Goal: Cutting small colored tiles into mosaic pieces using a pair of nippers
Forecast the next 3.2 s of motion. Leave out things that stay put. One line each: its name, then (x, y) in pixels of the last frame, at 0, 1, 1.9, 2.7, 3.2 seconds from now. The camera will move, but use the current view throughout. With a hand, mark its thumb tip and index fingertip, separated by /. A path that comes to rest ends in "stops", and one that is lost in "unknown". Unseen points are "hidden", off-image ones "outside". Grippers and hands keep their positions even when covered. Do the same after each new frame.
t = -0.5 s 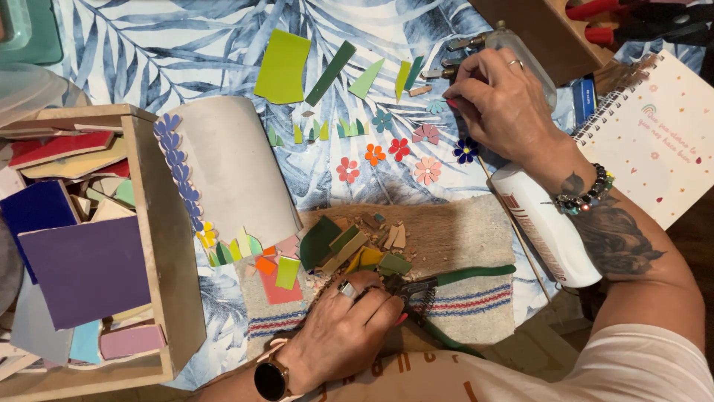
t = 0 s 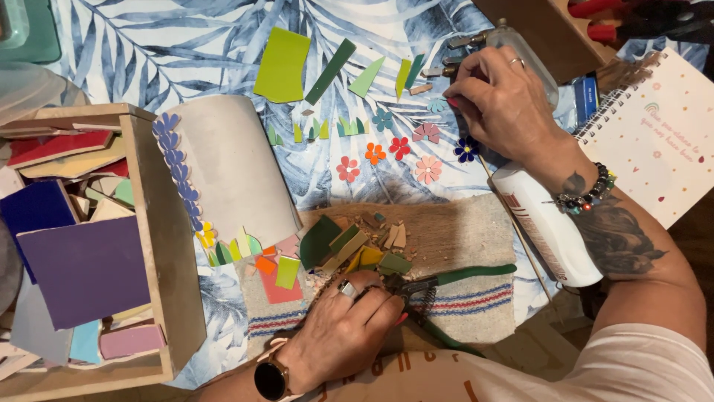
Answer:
beige cloth with red and blue stripes: (390, 285) (390, 285) (390, 285) (400, 338) outside
left hand: (396, 305)/(395, 303) (397, 344)/(399, 335) outside outside outside
right hand: (454, 101)/(452, 87) (514, 197)/(518, 175) outside (468, 382)/(467, 376) outside

